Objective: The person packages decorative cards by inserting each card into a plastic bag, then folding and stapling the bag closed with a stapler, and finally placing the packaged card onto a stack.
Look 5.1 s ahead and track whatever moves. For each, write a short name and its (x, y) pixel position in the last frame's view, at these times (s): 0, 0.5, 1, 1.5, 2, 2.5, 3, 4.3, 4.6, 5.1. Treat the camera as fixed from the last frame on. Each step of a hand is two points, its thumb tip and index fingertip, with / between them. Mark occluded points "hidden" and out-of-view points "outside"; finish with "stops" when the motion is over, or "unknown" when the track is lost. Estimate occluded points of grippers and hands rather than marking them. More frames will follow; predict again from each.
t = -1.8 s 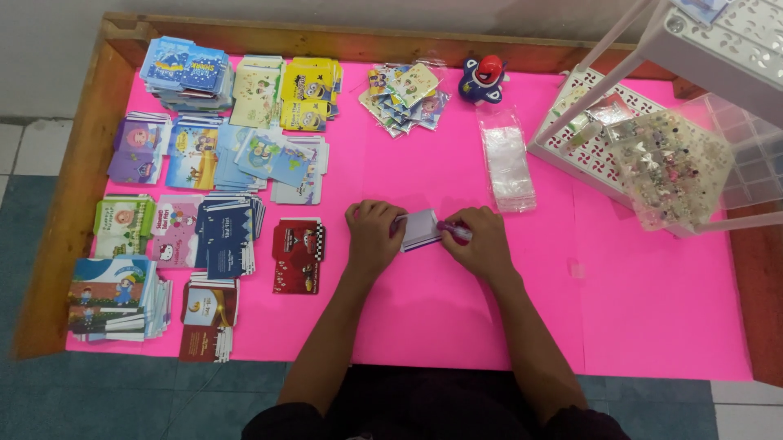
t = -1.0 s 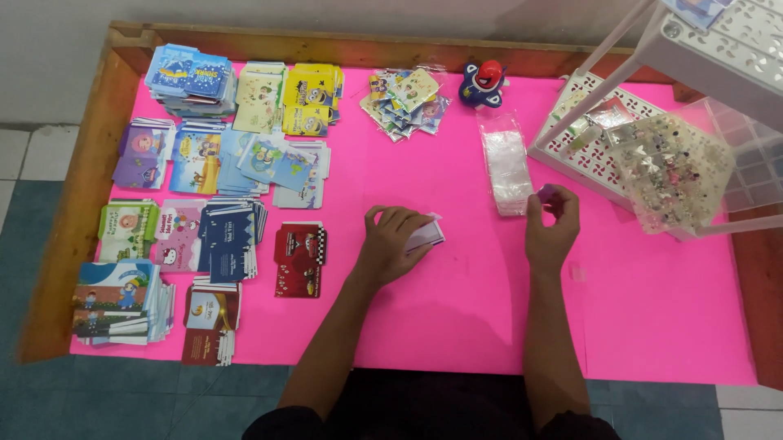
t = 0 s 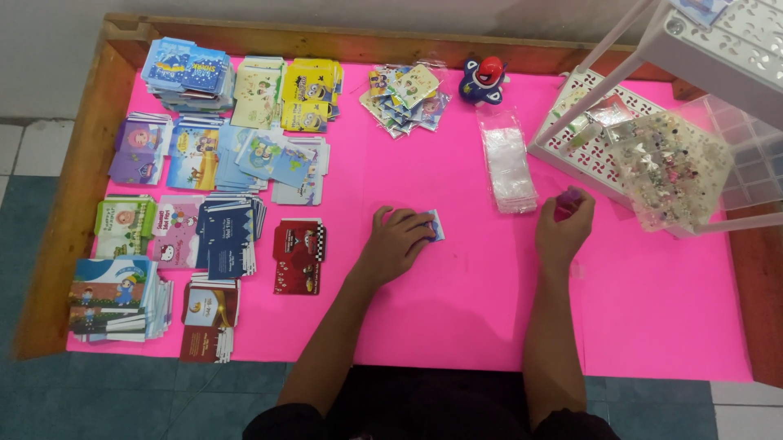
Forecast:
left hand: (427, 241)/(431, 236) (423, 242)/(436, 237) (422, 239)/(426, 234) (410, 239)/(412, 226) (408, 239)/(410, 232) (416, 233)/(417, 224) (415, 232)/(413, 250) stops
right hand: (550, 202)/(570, 190) (527, 206)/(554, 189) (437, 237)/(429, 216) (436, 234)/(425, 211) (432, 238)/(424, 212) (434, 232)/(447, 189) (410, 251)/(432, 207) (509, 221)/(509, 199) (512, 219)/(511, 207) (509, 211)/(503, 211)

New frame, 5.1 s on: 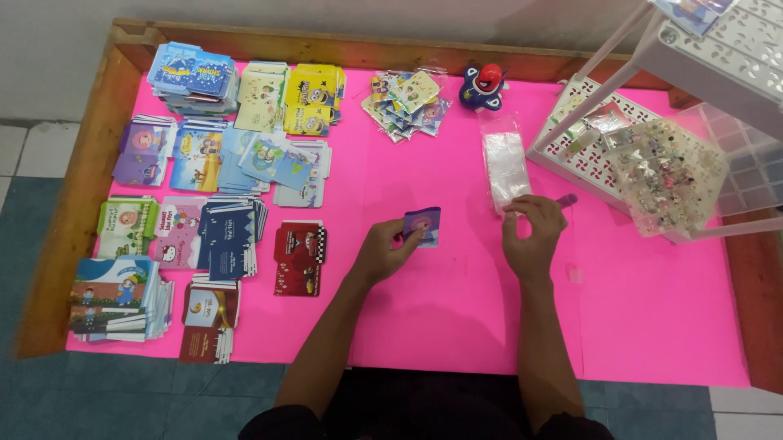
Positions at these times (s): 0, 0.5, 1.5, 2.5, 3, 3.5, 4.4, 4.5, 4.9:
purple cartoon card: (422, 227) (442, 256) (433, 254) (434, 249) (465, 213) (458, 208) (452, 209) stops
clear plastic bag: (507, 177) (439, 239) (415, 216) (395, 211) (415, 223) (424, 230) stops
left hand: (420, 234)/(412, 246) (437, 262)/(433, 260) (412, 228)/(420, 211) (394, 214)/(400, 205) (416, 224)/(417, 219) (433, 241)/(434, 234) (431, 238)/(431, 232) stops
right hand: (509, 212)/(503, 212) (453, 239)/(446, 241) (442, 253)/(445, 251) (442, 247)/(441, 249) (474, 220)/(478, 224) (466, 218)/(466, 222) (458, 219)/(459, 226) stops

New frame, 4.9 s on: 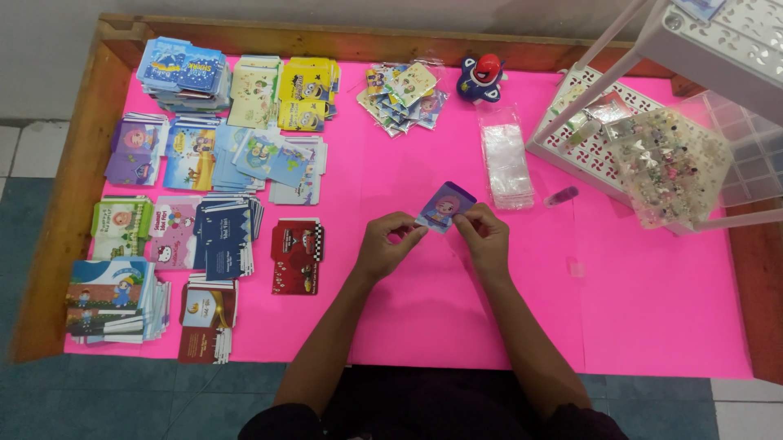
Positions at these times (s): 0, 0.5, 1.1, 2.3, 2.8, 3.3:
purple cartoon card: (445, 208) (440, 215) (433, 227) (426, 235) (417, 225) (445, 150)
clear plastic bag: (422, 226) (428, 224) (432, 222) (428, 228) (419, 218) (448, 145)
left hand: (426, 232)/(424, 229) (426, 232)/(423, 233) (428, 233)/(425, 235) (427, 232)/(424, 220) (414, 218)/(412, 213) (414, 219)/(418, 216)
right hand: (455, 219)/(458, 225) (458, 220)/(459, 202) (449, 224)/(452, 210) (446, 225)/(444, 219) (436, 234)/(435, 232) (462, 168)/(457, 169)

